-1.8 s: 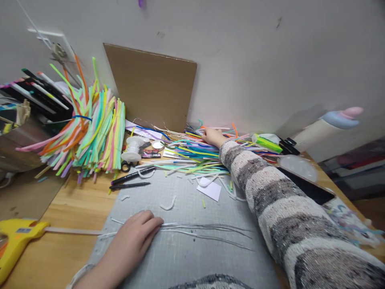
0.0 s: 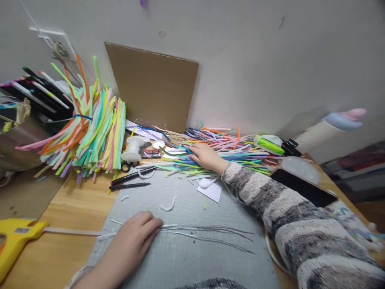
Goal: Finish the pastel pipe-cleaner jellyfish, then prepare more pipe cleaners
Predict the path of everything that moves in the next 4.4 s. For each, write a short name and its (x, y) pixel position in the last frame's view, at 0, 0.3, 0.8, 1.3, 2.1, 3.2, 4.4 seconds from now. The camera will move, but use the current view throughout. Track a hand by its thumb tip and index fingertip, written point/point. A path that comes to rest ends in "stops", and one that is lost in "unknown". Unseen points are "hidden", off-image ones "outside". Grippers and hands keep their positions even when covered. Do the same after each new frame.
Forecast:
left hand: (157, 228)/(162, 229) (157, 228)/(162, 228) (157, 228)/(162, 229) (158, 228)/(162, 228) (157, 229)/(162, 229) (158, 227)/(162, 226) outside
right hand: (188, 156)/(186, 148) (191, 149)/(190, 152) (209, 139)/(204, 139) (213, 141)/(211, 142) (221, 135)/(220, 137) unknown

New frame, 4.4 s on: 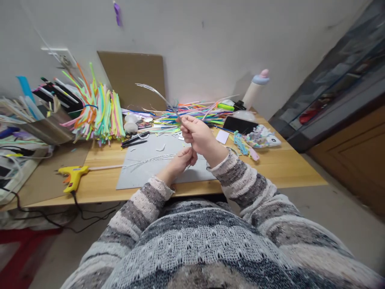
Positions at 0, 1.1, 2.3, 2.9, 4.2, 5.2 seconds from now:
bunch of thin silver wires: (177, 115) (170, 121) (148, 134) (161, 161) (188, 185) (185, 180)
left hand: (194, 149)/(193, 157) (194, 154)/(192, 162) (132, 116)/(130, 113) (142, 156)/(140, 155) (166, 192)/(162, 196) (172, 186)/(170, 189)
right hand: (178, 116)/(180, 121) (182, 134)/(181, 142) (175, 152)/(172, 155) (173, 161)/(173, 155) (197, 180)/(196, 183) (185, 184)/(184, 185)

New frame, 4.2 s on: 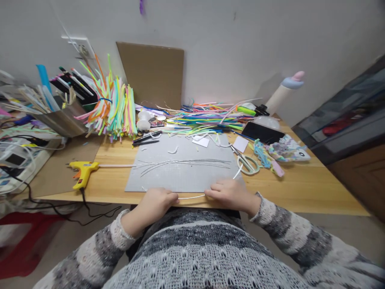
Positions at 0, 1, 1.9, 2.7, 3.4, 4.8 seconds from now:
bunch of thin silver wires: (202, 196) (199, 190) (229, 188) (190, 182) (189, 187) (182, 187)
left hand: (177, 200)/(172, 204) (185, 195)/(181, 198) (185, 195)/(183, 199) (163, 183)/(167, 186) (189, 190)/(188, 191) (186, 190)/(188, 188)
right hand: (212, 192)/(209, 194) (199, 195)/(198, 196) (196, 195)/(193, 195) (209, 185)/(206, 186) (203, 187)/(201, 189) (211, 188)/(202, 188)

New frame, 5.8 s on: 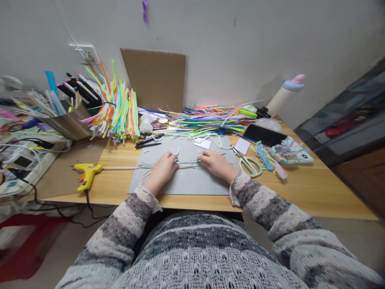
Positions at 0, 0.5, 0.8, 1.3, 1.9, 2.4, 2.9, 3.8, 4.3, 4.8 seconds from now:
thin silver wire strands: (186, 163) (189, 165) (189, 158) (239, 95) (235, 88) (238, 96) (237, 96) (225, 105) (218, 119) (226, 120)
bunch of thin silver wires: (186, 166) (189, 166) (189, 158) (238, 95) (235, 88) (238, 96) (236, 96) (225, 105) (218, 119) (225, 120)
left hand: (178, 164)/(178, 160) (178, 164)/(177, 165) (177, 155)/(178, 155) (194, 136)/(197, 134) (211, 165)/(213, 160) (208, 163)/(211, 169) (211, 170)/(213, 171) (207, 173)/(206, 173) (224, 144)/(213, 120) (239, 102)/(236, 115)
right hand: (202, 161)/(198, 160) (199, 168)/(200, 168) (200, 163)/(198, 164) (216, 146)/(213, 147) (214, 145)/(212, 147) (216, 143)/(214, 147) (216, 135)/(219, 152) (207, 148)/(211, 162) unknown

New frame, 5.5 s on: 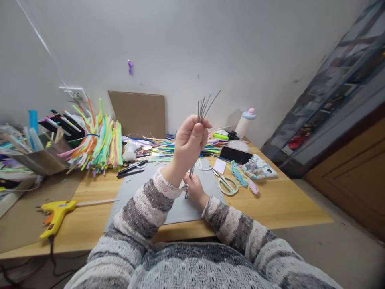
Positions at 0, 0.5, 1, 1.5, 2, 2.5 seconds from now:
left hand: (201, 123)/(209, 128) (210, 113)/(219, 122) (213, 106)/(210, 132) (206, 97)/(203, 128) (209, 105)/(208, 127) (216, 98)/(220, 111)

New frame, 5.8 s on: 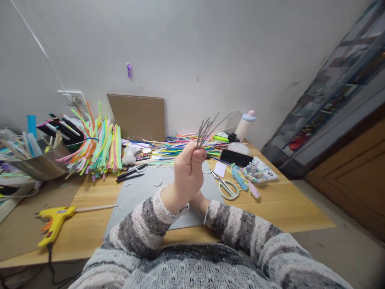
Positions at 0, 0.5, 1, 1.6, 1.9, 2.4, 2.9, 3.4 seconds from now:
thin silver wire strands: (195, 165) (194, 159) (193, 162) (191, 157) (195, 159) stops
bunch of thin silver wires: (195, 165) (194, 159) (193, 162) (191, 157) (195, 159) stops
left hand: (199, 148)/(204, 158) (197, 144)/(201, 158) (194, 142)/(195, 158) (192, 143)/(198, 137) (195, 146)/(201, 141) (200, 154)/(205, 154) (210, 121)/(205, 116) (204, 114)/(192, 118)

